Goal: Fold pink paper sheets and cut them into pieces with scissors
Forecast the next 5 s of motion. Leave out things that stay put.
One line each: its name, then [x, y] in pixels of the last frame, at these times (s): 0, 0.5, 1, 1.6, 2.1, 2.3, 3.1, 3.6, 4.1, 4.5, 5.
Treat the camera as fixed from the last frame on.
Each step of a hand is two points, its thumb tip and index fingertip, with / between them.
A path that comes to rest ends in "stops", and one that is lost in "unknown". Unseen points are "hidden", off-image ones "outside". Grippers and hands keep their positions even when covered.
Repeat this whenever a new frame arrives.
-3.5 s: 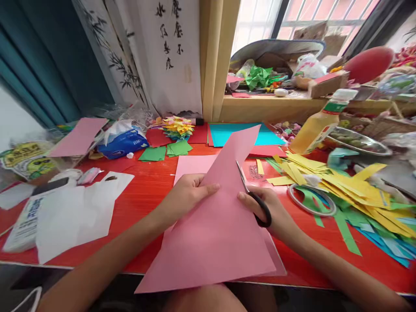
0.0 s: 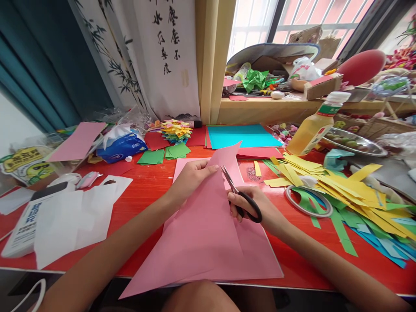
black-handled scissors: [239, 196] [239, 195] [243, 194] [242, 193] [242, 193] [241, 193] [241, 194] [240, 193] [240, 193] [248, 183] [259, 167]
folded pink paper sheet: [202, 230] [202, 226] [206, 228] [206, 230] [206, 231] [206, 230] [207, 231] [207, 232] [208, 233] [196, 223] [169, 206]
pink paper offcut strip: hidden hidden hidden hidden hidden hidden [254, 228] [254, 228] [254, 228] [242, 203] [242, 203]
left hand: [221, 165]/[222, 172] [218, 158]/[219, 169] [223, 160]/[220, 171] [227, 168]/[219, 180] [226, 168]/[218, 181] [226, 169]/[218, 182] [226, 169]/[218, 183] [226, 171]/[218, 183] [227, 172]/[219, 185] [210, 159]/[207, 169] [176, 160]/[177, 154]
right hand: [226, 195]/[235, 211] [227, 198]/[237, 212] [229, 192]/[239, 209] [232, 189]/[240, 204] [231, 189]/[243, 206] [231, 189]/[244, 207] [230, 191]/[243, 206] [230, 191]/[244, 205] [231, 191]/[245, 205] [241, 179]/[235, 189] [253, 176]/[261, 158]

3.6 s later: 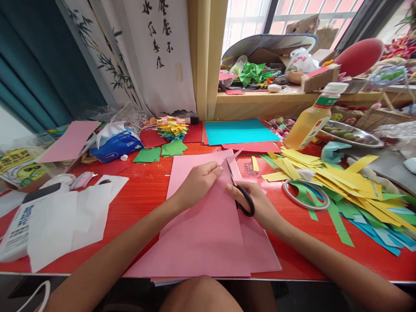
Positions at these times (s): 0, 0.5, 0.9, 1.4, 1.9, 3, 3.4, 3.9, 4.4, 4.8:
black-handled scissors: [237, 189] [237, 189] [245, 179] [256, 163] [252, 172] [262, 172] stops
folded pink paper sheet: [205, 229] [205, 230] [193, 220] [166, 204] [174, 207] [193, 195] [213, 170] [220, 167] [222, 166] [215, 166]
pink paper offcut strip: [252, 224] [252, 223] [240, 198] stops
left hand: [222, 167]/[215, 180] [223, 168]/[216, 181] [206, 155]/[203, 165] [172, 158]/[173, 151] [184, 163]/[186, 160] [185, 154]/[185, 148] [215, 195]/[212, 154] [214, 196]/[212, 155] [213, 194]/[213, 158] [203, 167]/[201, 148]
right hand: [226, 187]/[242, 201] [228, 187]/[242, 201] [238, 174]/[232, 184] [250, 171]/[258, 153] [249, 171]/[242, 168] [215, 179]/[215, 190] [234, 165]/[232, 172] [241, 161]/[239, 173] [242, 160]/[244, 172] [244, 155]/[230, 155]

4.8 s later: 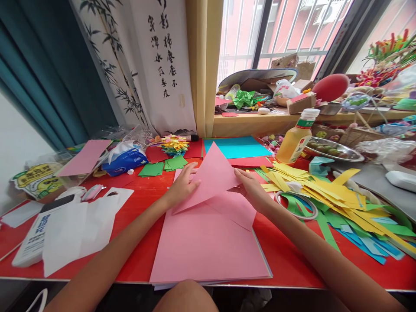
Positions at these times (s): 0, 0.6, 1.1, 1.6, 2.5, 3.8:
folded pink paper sheet: [211, 179] [233, 209] [232, 218] [232, 219] [222, 197] [206, 214]
left hand: [201, 180]/[200, 163] [193, 172]/[195, 167] [185, 163]/[195, 170] [197, 192]/[204, 183] [199, 183]/[201, 173] [210, 197]/[212, 176]
right hand: [235, 169]/[224, 169] [233, 185]/[224, 177] [230, 190]/[222, 186] [230, 184]/[223, 182] [232, 179]/[225, 172] [217, 192]/[209, 183]

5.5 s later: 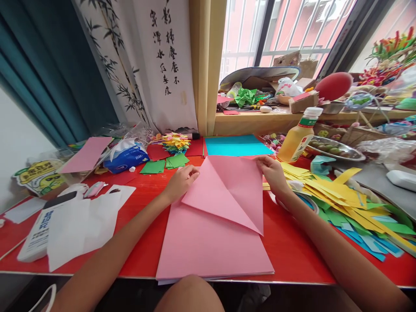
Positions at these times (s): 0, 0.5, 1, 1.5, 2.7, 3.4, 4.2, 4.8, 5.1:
folded pink paper sheet: [228, 190] [220, 189] [222, 189] [213, 185] [218, 169] [223, 180] [212, 176] [233, 194] [226, 224]
left hand: [199, 173]/[199, 176] [194, 169]/[193, 167] [196, 179]/[198, 176] [180, 177]/[189, 174] [198, 174]/[198, 175] [200, 183]/[200, 180] [180, 174]/[187, 175] [211, 189]/[222, 182] [205, 171]/[210, 163]
right hand: [257, 162]/[252, 161] [242, 174]/[237, 168] [241, 178]/[236, 175] [246, 171]/[238, 163] [253, 162]/[250, 155] [247, 172]/[241, 166] [252, 161]/[242, 160] [241, 170]/[242, 168] [224, 186]/[222, 179]

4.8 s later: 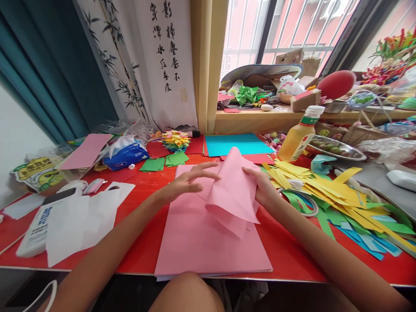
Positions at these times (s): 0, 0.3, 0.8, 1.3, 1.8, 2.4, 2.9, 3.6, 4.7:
folded pink paper sheet: [233, 192] [225, 222] [228, 229] [231, 233] [233, 237] [238, 250] [237, 251] [244, 244] [217, 180]
left hand: [210, 187]/[222, 179] [205, 169]/[210, 161] [209, 173]/[215, 165] [209, 174]/[215, 164] [214, 180]/[217, 173] [223, 188]/[221, 189] [222, 187]/[220, 191] [218, 181]/[217, 186] [184, 158]/[185, 154]
right hand: [241, 169]/[242, 167] [223, 184]/[221, 177] [226, 178]/[222, 173] [229, 176]/[220, 177] [224, 184]/[221, 191] [217, 195]/[223, 207] [216, 199]/[229, 207] [220, 195]/[230, 203] [276, 147]/[248, 153]

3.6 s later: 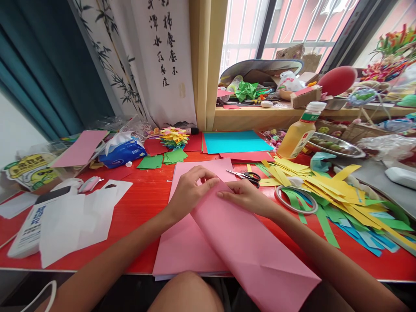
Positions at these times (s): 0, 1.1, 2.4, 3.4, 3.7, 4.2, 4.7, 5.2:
folded pink paper sheet: [244, 243] [217, 178] [221, 168] [219, 169] [219, 169] [224, 171] stops
left hand: [217, 179]/[217, 184] [182, 155]/[183, 151] [192, 163]/[188, 148] [189, 162]/[186, 154] [188, 162]/[185, 157] [192, 164]/[189, 159] [192, 163]/[191, 165] [192, 164]/[190, 165]
right hand: [219, 193]/[230, 201] [277, 144]/[248, 150] [252, 158]/[251, 164] [252, 159]/[259, 158] [249, 160]/[248, 159] [253, 159]/[252, 162] [254, 158]/[254, 163] [254, 158]/[251, 161]

